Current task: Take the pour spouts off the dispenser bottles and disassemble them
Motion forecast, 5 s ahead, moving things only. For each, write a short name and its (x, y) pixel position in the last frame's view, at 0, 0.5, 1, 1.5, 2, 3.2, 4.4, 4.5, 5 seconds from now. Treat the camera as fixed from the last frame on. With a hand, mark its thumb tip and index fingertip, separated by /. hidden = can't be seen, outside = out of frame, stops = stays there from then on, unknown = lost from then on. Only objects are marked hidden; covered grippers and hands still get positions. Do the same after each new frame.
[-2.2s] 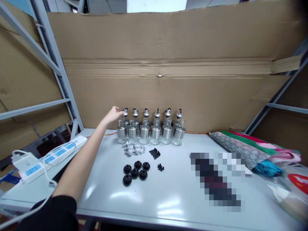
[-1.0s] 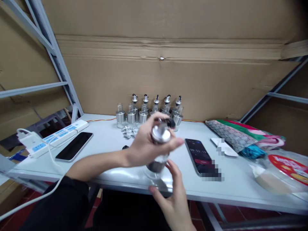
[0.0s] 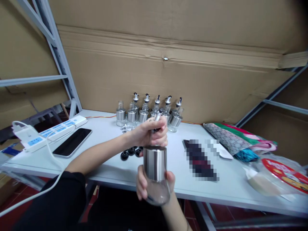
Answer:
glass dispenser bottle with steel sleeve: (155, 168) (152, 156) (152, 157) (147, 124) (120, 109) (126, 109) stops
silver metal pour spout: (156, 121) (150, 110) (119, 101) (123, 104) (111, 96) (122, 99) (142, 135) stops
black plastic spout lever: (159, 113) (150, 103) (119, 96) (122, 99) (109, 90) (123, 94) (146, 131) (146, 131) (144, 132)
left hand: (167, 123)/(160, 131) (168, 115)/(162, 118) (128, 103)/(126, 102) (131, 106)/(127, 105) (118, 96)/(123, 95) (128, 103)/(129, 98) (143, 136)/(140, 136) (143, 136)/(141, 136) (144, 140)/(139, 140)
right hand: (165, 171)/(140, 166) (143, 160)/(151, 148) (143, 162)/(150, 151) (136, 131)/(147, 118) (114, 114)/(121, 106) (141, 115)/(139, 111) (141, 135)/(150, 135) (142, 134)/(149, 134) (140, 136)/(141, 129)

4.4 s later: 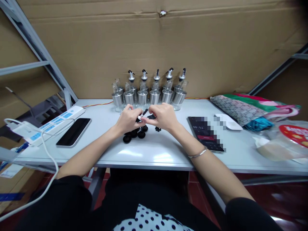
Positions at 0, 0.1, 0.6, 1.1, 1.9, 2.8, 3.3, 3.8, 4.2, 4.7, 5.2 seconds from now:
black plastic spout lever: (145, 112) (145, 112) (143, 114) (152, 116) (163, 118) (159, 123) (157, 123) (156, 116) (154, 117) stops
left hand: (142, 118)/(139, 119) (142, 118)/(140, 119) (145, 122)/(139, 123) (147, 122)/(142, 123) (142, 118)/(136, 120) stops
right hand: (140, 117)/(150, 116) (141, 116)/(149, 115) (139, 118)/(140, 112) (141, 115)/(143, 116) (162, 122)/(158, 121) (165, 121)/(162, 123) (159, 119)/(157, 115) (156, 118)/(156, 114) (152, 114)/(156, 115) (151, 114)/(155, 114) (153, 109)/(156, 111)

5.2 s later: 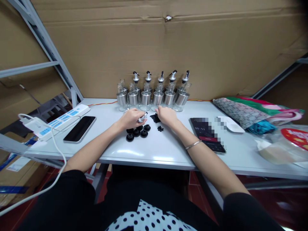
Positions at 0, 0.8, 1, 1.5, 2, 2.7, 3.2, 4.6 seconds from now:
silver metal pour spout: (142, 119) (143, 118) (145, 116) (146, 113) (145, 115) stops
left hand: (145, 119)/(140, 120) (147, 121)/(142, 119) (148, 118)/(144, 118) (146, 113)/(146, 112) (148, 115)/(145, 116) (147, 116)/(149, 115) (146, 116)/(147, 115) (147, 117)/(150, 116)
right hand: (156, 109)/(159, 111) (146, 112)/(148, 118) (149, 108)/(152, 117) (150, 107)/(153, 117) (151, 116)/(149, 117) (149, 117)/(150, 118) (148, 116)/(146, 117) (149, 117)/(149, 119)

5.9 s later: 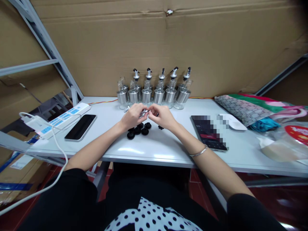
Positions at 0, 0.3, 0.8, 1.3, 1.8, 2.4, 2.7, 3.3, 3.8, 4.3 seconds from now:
small black spout tip cap: hidden hidden hidden hidden hidden (151, 111) (151, 111) (157, 115) (162, 123) (160, 123)
right hand: (149, 114)/(148, 113) (148, 113)/(147, 114) (147, 110)/(148, 114) (149, 106)/(150, 113) (148, 104)/(149, 112) (147, 106)/(157, 115) (148, 107)/(155, 115) (156, 116)/(157, 114) (160, 126)/(163, 124) (157, 123)/(161, 125)

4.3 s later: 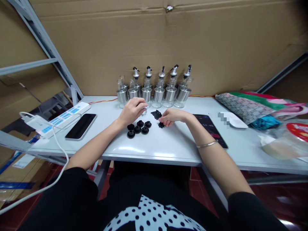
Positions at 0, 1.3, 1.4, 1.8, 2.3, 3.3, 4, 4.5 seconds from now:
left hand: (146, 109)/(147, 107) (147, 109)/(147, 107) (147, 109)/(147, 107) (146, 110)/(147, 107) (146, 109)/(147, 107) (149, 113)/(153, 104) (149, 115)/(151, 108) (148, 114)/(149, 108)
right hand: (157, 122)/(162, 124) (158, 126)/(164, 125) (159, 126)/(164, 125) (161, 127)/(165, 125) (166, 127)/(167, 124) (149, 109)/(154, 115) (149, 113)/(152, 117) (148, 112)/(146, 110)

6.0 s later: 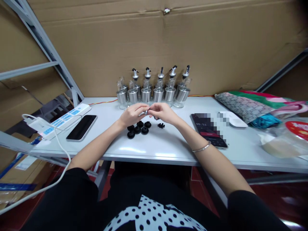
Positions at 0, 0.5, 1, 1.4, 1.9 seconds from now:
silver metal pour spout: (144, 112) (140, 111) (139, 112) (137, 112) hidden
left hand: (147, 114)/(149, 110) (148, 116)/(145, 109) (147, 117)/(145, 111) (146, 120)/(143, 112) (146, 119)/(143, 113)
right hand: (147, 112)/(148, 112) (147, 112)/(149, 112) (149, 114)/(146, 114) (148, 113)/(145, 116) (145, 115)/(142, 119)

